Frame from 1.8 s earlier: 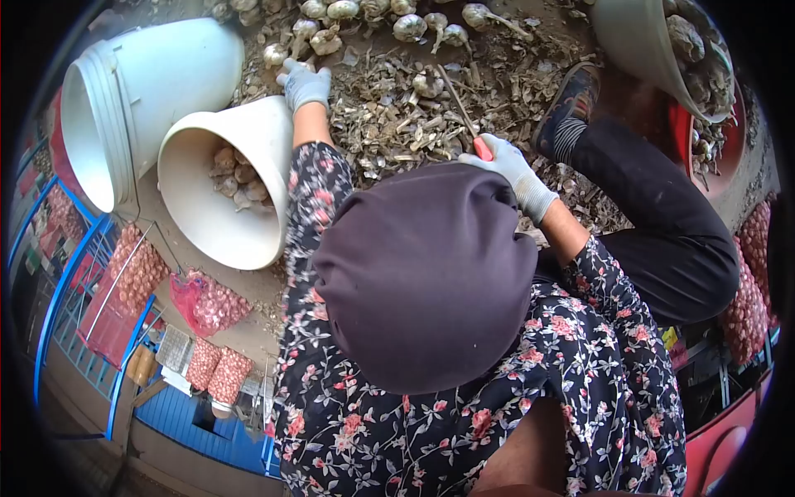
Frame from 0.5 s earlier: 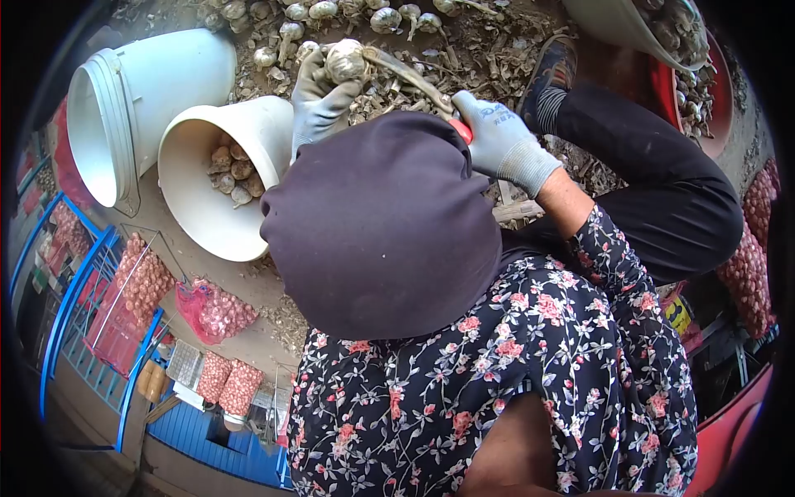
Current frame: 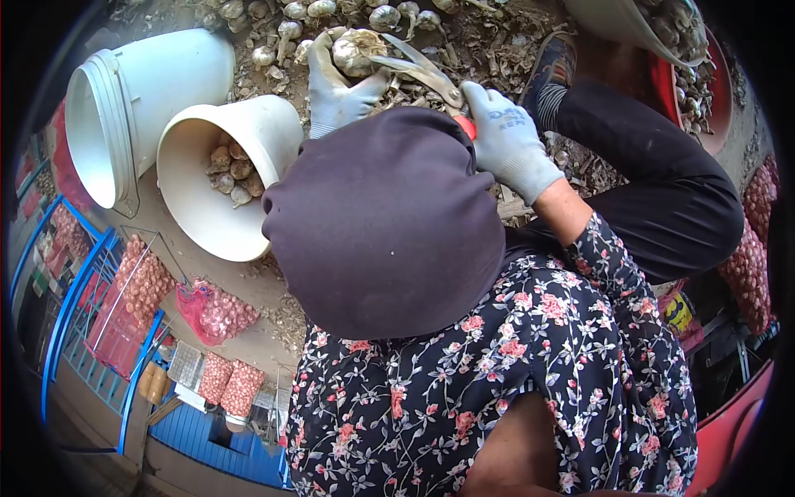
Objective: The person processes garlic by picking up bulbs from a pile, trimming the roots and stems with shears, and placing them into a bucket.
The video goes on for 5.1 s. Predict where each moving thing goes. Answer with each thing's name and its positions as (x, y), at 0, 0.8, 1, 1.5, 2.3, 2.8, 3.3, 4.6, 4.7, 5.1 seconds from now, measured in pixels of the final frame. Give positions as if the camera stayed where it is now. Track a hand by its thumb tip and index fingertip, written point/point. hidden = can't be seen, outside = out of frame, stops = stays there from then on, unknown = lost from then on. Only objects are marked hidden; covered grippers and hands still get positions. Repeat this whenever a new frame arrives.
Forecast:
red-handled shears: (445, 91) (454, 98) (456, 104) (454, 104) (476, 112) (465, 116) (421, 90) (443, 120) (433, 113) (423, 112)
garlic bulb: (356, 52) (376, 75) (366, 69) (377, 74) (268, 111) hidden hidden hidden hidden hidden
garlic bulb: (304, 51) (304, 51) (304, 51) (304, 51) (304, 51) (303, 49) (341, 66) (337, 59) (345, 61) (355, 73)
left hand: (385, 70)/(346, 31) (395, 88)/(373, 57) (386, 85)/(362, 54) (402, 95)/(383, 55) (311, 103)/(291, 83) (324, 54)/(289, 52) (370, 80)/(333, 49) (355, 74)/(342, 52) (357, 79)/(341, 55) (379, 82)/(352, 59)
right hand: (451, 126)/(468, 96) (460, 123)/(473, 113) (460, 130)/(475, 112) (466, 130)/(475, 95) (479, 137)/(492, 123) (465, 144)/(482, 128) (437, 120)/(447, 93) (438, 152)/(447, 135) (425, 147)/(431, 136) (412, 148)/(422, 144)

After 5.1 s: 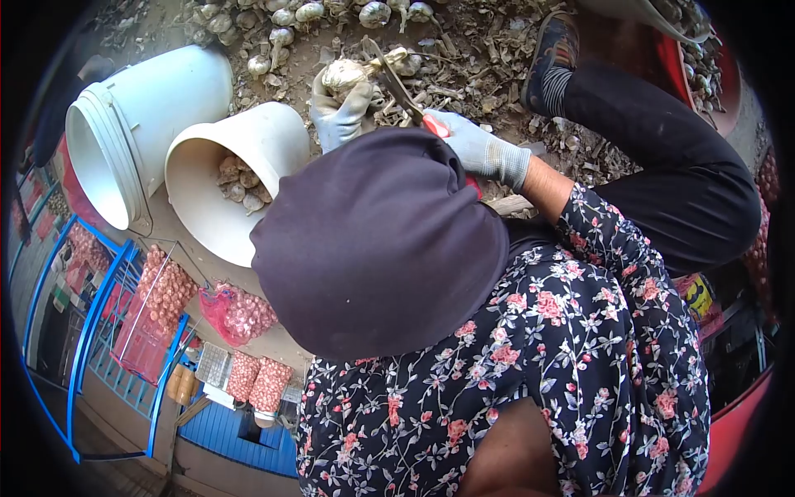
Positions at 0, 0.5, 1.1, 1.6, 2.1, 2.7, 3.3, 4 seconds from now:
red-handled shears: (416, 109) (420, 109) (472, 101) (476, 91) (456, 92) (440, 92) (431, 88) (447, 29)
garlic bulb: (344, 77) (349, 78) (188, 193) hidden hidden hidden hidden hidden
garlic bulb: (407, 63) (407, 63) (407, 63) (409, 65) (389, 69) (348, 65) (352, 70) hidden
left hand: (367, 84)/(340, 63) (373, 88)/(344, 66) (192, 165)/(176, 175) (418, 73)/(389, 66) (395, 82)/(372, 58) (375, 83)/(339, 42) (385, 86)/(355, 49) (385, 96)/(357, 81)
right hand: (407, 147)/(420, 141) (409, 142)/(421, 138) (456, 123)/(462, 138) (469, 108)/(485, 109) (462, 111)/(477, 103) (445, 125)/(458, 88) (448, 120)/(457, 86) (439, 47)/(446, 47)

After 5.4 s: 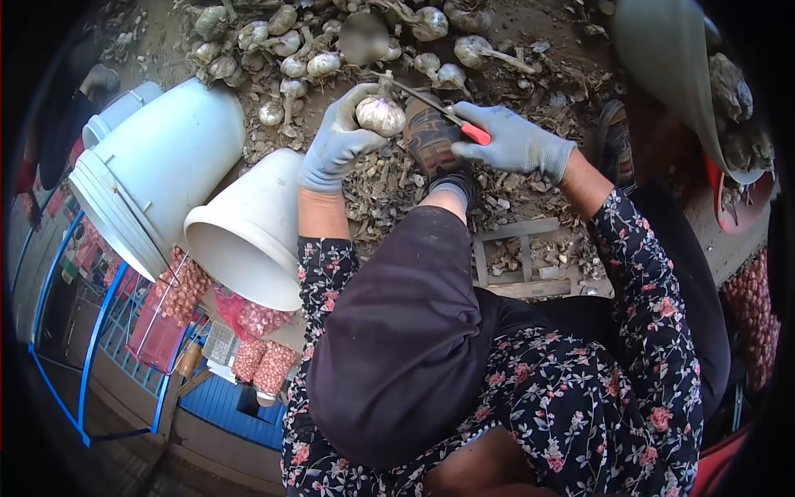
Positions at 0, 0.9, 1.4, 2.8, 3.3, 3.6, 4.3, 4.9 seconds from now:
red-handled shears: (457, 122) (462, 117) (434, 115) (448, 141) (414, 127) (409, 120) (442, 140) (448, 127)
garlic bulb: (380, 116) (347, 104) (348, 108) hidden hidden hidden hidden hidden
garlic bulb: hidden hidden hidden hidden (297, 110) (317, 114) (298, 115) (304, 129)
left hand: (381, 139)/(388, 91) (363, 116)/(329, 91) (376, 125)/(342, 85) (247, 189)/(202, 199) (320, 124)/(296, 94) (346, 133)/(312, 97) (319, 115)/(304, 92) (299, 125)/(297, 114)
right hand: (455, 151)/(452, 110) (454, 147)/(469, 143) (451, 147)/(454, 95) (451, 162)/(465, 148) (429, 156)/(437, 130) (429, 151)/(431, 110) (435, 168)/(450, 143) (439, 155)/(456, 150)

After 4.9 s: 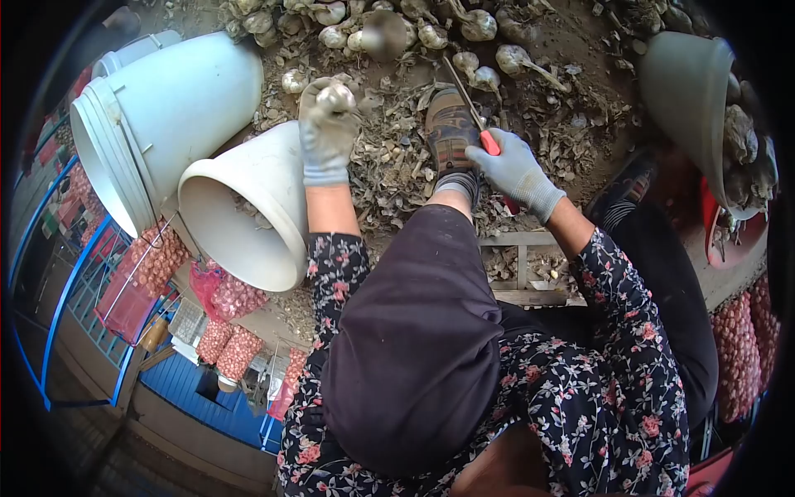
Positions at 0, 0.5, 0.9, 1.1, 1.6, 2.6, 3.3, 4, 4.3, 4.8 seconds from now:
red-handled shears: (479, 125) (469, 115) (463, 109) (429, 95) (468, 76) (463, 90) (479, 129) (482, 140) (500, 127) (486, 133)
garlic bulb: (359, 41) (365, 46) (355, 73) (366, 72) (413, 85) (403, 102) (408, 120) (411, 114) (191, 262) hidden
left hand: (331, 92)/(329, 81) (383, 57)/(347, 47) (372, 76)/(341, 62) (378, 84)/(354, 70) (394, 98)/(404, 70) (413, 121)/(404, 80) (425, 145)/(423, 108) (424, 140)/(425, 108) (203, 235)/(191, 237) (306, 81)/(280, 75)
right hand: (467, 151)/(482, 150) (464, 142)/(482, 134) (461, 138)/(477, 117) (436, 126)/(452, 105) (434, 76)/(427, 84) (431, 119)/(437, 113) (505, 158)/(499, 109) (489, 161)/(503, 142) (493, 148)/(510, 139) (481, 153)/(499, 140)

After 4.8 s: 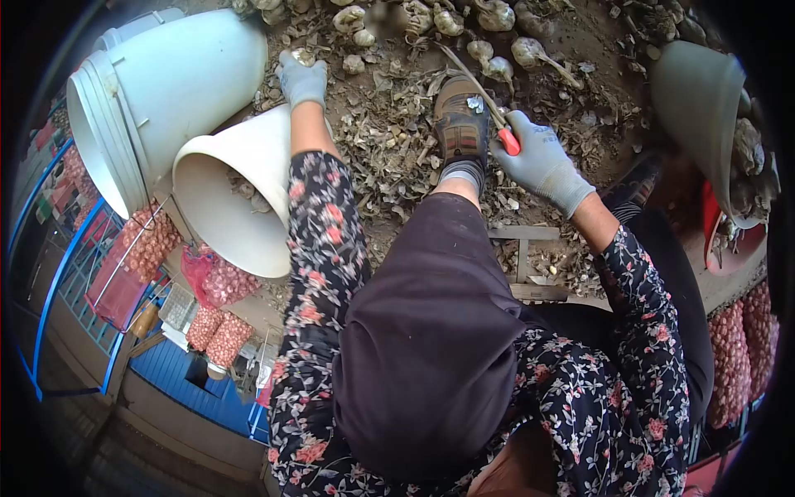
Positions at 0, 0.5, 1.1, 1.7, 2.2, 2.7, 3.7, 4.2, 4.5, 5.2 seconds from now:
red-handled shears: (499, 122) (466, 103) (485, 110) (475, 124) (475, 125) (465, 114) (465, 95) (496, 84) (480, 79) (479, 65)
garlic bulb: (302, 57) (372, 61) (409, 73) (402, 71) (413, 70) (402, 77) (259, 217) stops
garlic bulb: (349, 19) (349, 19) (349, 19) (349, 19) (349, 19) (349, 19) (362, 37) (397, 50) (428, 77) (411, 75)
left hand: (313, 61)/(285, 53) (398, 79)/(371, 44) (430, 91)/(415, 65) (381, 64)/(398, 43) (428, 82)/(416, 52) (431, 96)/(403, 66) (390, 47)/(355, 29) (392, 41)/(402, 41) (406, 52)/(423, 50) (453, 100)/(421, 56)
right hand: (493, 141)/(511, 131) (474, 137)/(490, 107) (490, 137)/(503, 116) (459, 156)/(462, 144) (457, 146)/(466, 160) (470, 142)/(485, 118) (460, 122)/(480, 105) (466, 104)/(474, 110) (439, 102)/(471, 69) (448, 96)/(459, 82)

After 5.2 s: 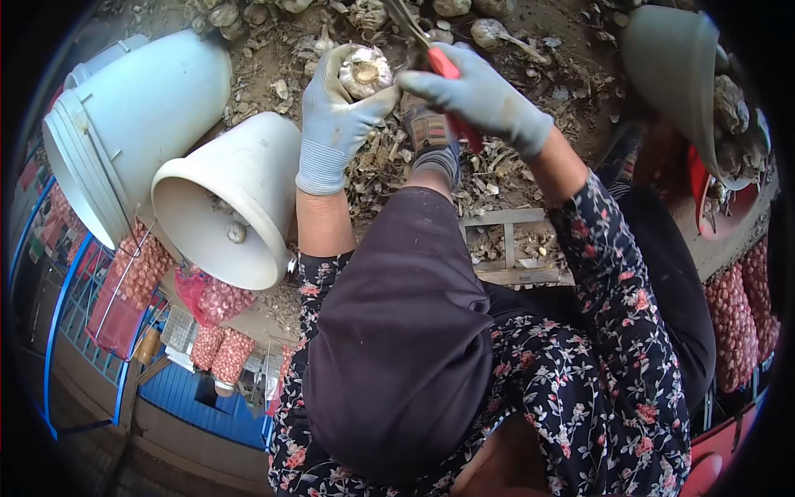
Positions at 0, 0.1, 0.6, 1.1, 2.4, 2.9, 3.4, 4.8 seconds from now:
red-handled shears: (431, 52) (435, 78) (443, 109) (490, 106) (510, 94) (520, 90) (519, 90) (540, 91)
garlic bulb: (365, 72) (356, 76) (369, 76) (182, 243) hidden hidden hidden hidden
small garlic bulb: (324, 45) (324, 45) (324, 45) (324, 45) (320, 58) (306, 32) hidden hidden
left hand: (408, 92)/(373, 52) (391, 90)/(351, 57) (399, 90)/(356, 53) (204, 213)/(174, 215) (319, 59)/(305, 52) (313, 36)/(297, 19) (372, 69)/(360, 41) (354, 24)/(343, 18)
right hand: (401, 88)/(415, 73) (425, 110)/(440, 84) (445, 142)/(463, 110) (489, 126)/(505, 117) (496, 110)/(514, 103) (503, 109)/(522, 102) (502, 111)/(519, 99) (523, 108)/(540, 103)

